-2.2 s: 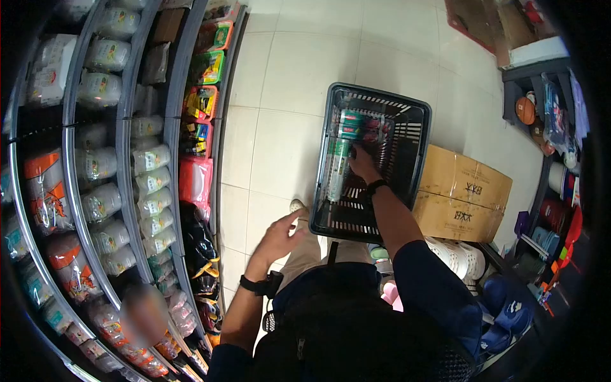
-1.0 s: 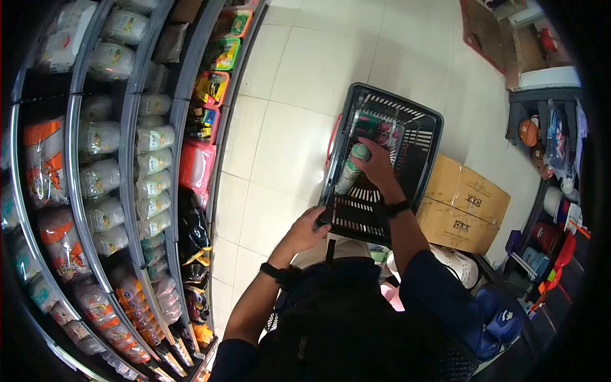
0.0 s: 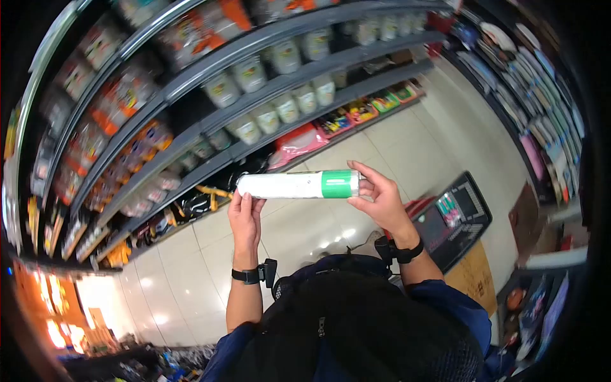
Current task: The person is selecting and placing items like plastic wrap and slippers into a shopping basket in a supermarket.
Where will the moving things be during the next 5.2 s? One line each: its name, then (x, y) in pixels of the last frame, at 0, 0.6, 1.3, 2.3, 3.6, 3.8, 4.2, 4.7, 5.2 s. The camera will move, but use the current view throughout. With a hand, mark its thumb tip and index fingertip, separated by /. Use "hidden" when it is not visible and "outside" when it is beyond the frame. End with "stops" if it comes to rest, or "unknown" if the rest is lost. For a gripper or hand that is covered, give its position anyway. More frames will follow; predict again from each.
long white and green roll of plastic bags: (298, 185) (237, 193) (199, 165) (122, 251) (86, 230) (84, 236) (73, 248) (62, 241) (48, 216)
left hand: (246, 190)/(246, 176) (221, 220)/(187, 203) (180, 193)/(162, 190) (122, 282)/(116, 280) (84, 253)/(83, 252) (83, 256)/(81, 255) (74, 264)/(72, 263) (63, 255)/(60, 254) (48, 229)/(45, 227)
right hand: (350, 198)/(353, 161) (282, 158)/(276, 160) (231, 127)/(226, 128) (128, 221)/(126, 213) (88, 210)/(87, 206) (85, 216)/(84, 211) (72, 231)/(72, 225) (63, 227)/(62, 221) (52, 212)/(47, 202)

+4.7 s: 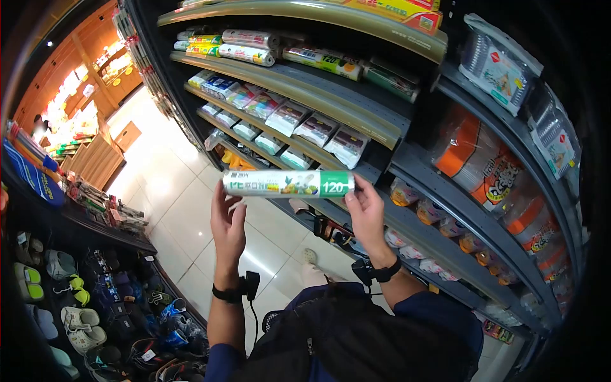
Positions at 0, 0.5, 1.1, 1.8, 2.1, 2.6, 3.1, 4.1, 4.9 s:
long white and green roll of plastic bags: (288, 183) (310, 79) (305, 63) (317, 55) (317, 55) (317, 55) hidden hidden hidden
left hand: (242, 199)/(223, 174) (260, 84)/(249, 63) (279, 60)/(274, 47) (261, 105)/(267, 102) (276, 151)/(280, 151) (362, 270)/(366, 269) (397, 352)/(399, 353) outside outside
right hand: (348, 190)/(354, 170) (351, 110)/(372, 84) (327, 78)/(346, 66) (315, 131)/(324, 124) (318, 210)/(328, 206) (349, 353)/(357, 351) outside outside outside

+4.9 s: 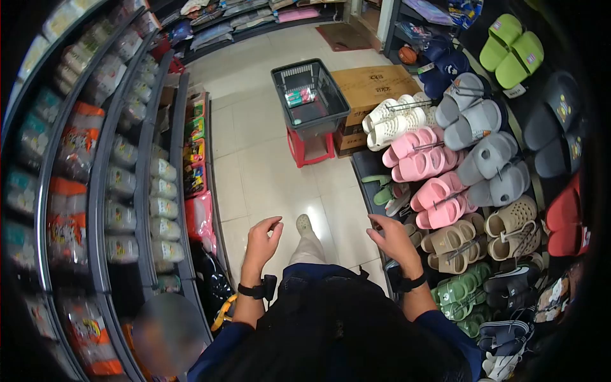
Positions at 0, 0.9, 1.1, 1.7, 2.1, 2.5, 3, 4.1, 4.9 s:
short teal and pink plastic wrap roll: (302, 99) (302, 99) (302, 99) (302, 99) (297, 105) (293, 92) (275, 86) (256, 93) (250, 226)
short teal and pink plastic wrap roll: (300, 93) (300, 93) (300, 93) (300, 93) (300, 93) (300, 93) (300, 93) (306, 93) (252, 145)
left hand: (281, 223)/(280, 216) (238, 131)/(237, 128) (247, 110)/(246, 109) (289, 87)/(288, 88) (287, 101)/(285, 102) (287, 98)/(283, 100) (271, 83)/(259, 87) (249, 92)/(235, 100) (238, 249)/(231, 252)
right hand: (370, 233)/(373, 218) (309, 115)/(309, 106) (305, 100)/(304, 95) (299, 97)/(296, 90) (304, 107)/(302, 100) (295, 95)/(295, 98) (285, 84)/(284, 89) (310, 89)/(312, 84) (252, 121)/(242, 121)

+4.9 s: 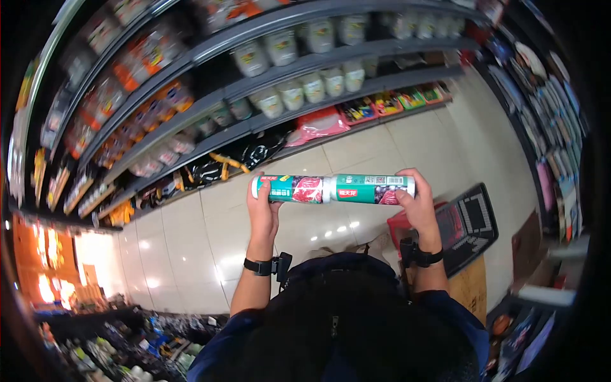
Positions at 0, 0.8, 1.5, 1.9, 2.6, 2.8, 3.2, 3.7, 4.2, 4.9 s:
short teal and pink plastic wrap roll: (288, 189) (182, 236) (150, 225) (120, 246) (100, 243) (94, 233) (80, 221) (75, 213) (70, 206) (59, 175)
short teal and pink plastic wrap roll: (372, 189) (243, 160) (170, 170) (135, 179) (108, 197) (98, 198) (88, 177) (82, 177) (79, 183) (85, 151)
left hand: (263, 179)/(263, 170) (163, 251)/(167, 243) (137, 239)/(140, 238) (113, 257)/(116, 255) (95, 254)/(97, 252) (87, 243)/(91, 243) (75, 232)/(76, 227) (69, 222)/(72, 218) (63, 211)/(66, 209) (52, 180)/(53, 178)
right hand: (396, 191)/(397, 178) (245, 147)/(241, 141) (155, 156)/(157, 156) (120, 172)/(120, 168) (94, 186)/(96, 186) (84, 187)/(87, 186) (77, 161)/(79, 162) (71, 172)/(73, 172) (68, 177)/(70, 175) (74, 145)/(76, 145)

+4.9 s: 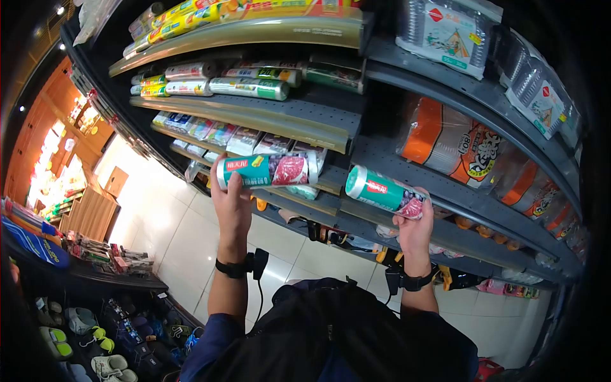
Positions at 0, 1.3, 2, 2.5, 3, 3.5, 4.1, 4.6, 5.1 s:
short teal and pink plastic wrap roll: (267, 171) (303, 108) (316, 112) (320, 116) (325, 118) (322, 117) (326, 111) (322, 106) (324, 105)
short teal and pink plastic wrap roll: (386, 193) (393, 158) (363, 98) (336, 99) (334, 94) (327, 90) (333, 88) stops
left hand: (232, 164)/(223, 145) (282, 106)/(279, 83) (282, 109)/(281, 86) (283, 110)/(280, 86) (284, 110)/(282, 87) (282, 109)/(279, 86) (286, 101)/(285, 85) (272, 109)/(268, 98) (236, 190)/(234, 190)
right hand: (428, 197)/(415, 188) (422, 180)/(409, 174) (391, 100)/(387, 105) (359, 95)/(369, 95) (353, 97)/(370, 94) (351, 96)/(365, 97) (345, 120)/(351, 119) (350, 132)/(355, 128) (327, 218)/(334, 211)

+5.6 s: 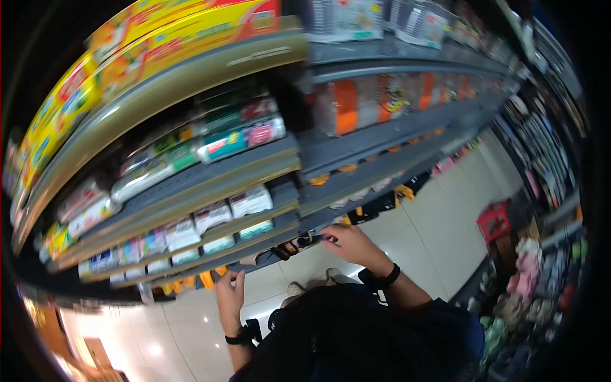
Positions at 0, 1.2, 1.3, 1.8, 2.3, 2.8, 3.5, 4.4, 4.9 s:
left hand: (242, 276)/(238, 280) (391, 229)/(385, 228) (401, 227)/(395, 226) (422, 213)/(419, 212) (437, 257)/(434, 253) (409, 347)/(407, 346) outside outside outside
right hand: (321, 243)/(320, 233) (456, 260)/(456, 255) (458, 264)/(459, 260) (453, 275)/(453, 275) (422, 329)/(422, 333) outside outside outside outside

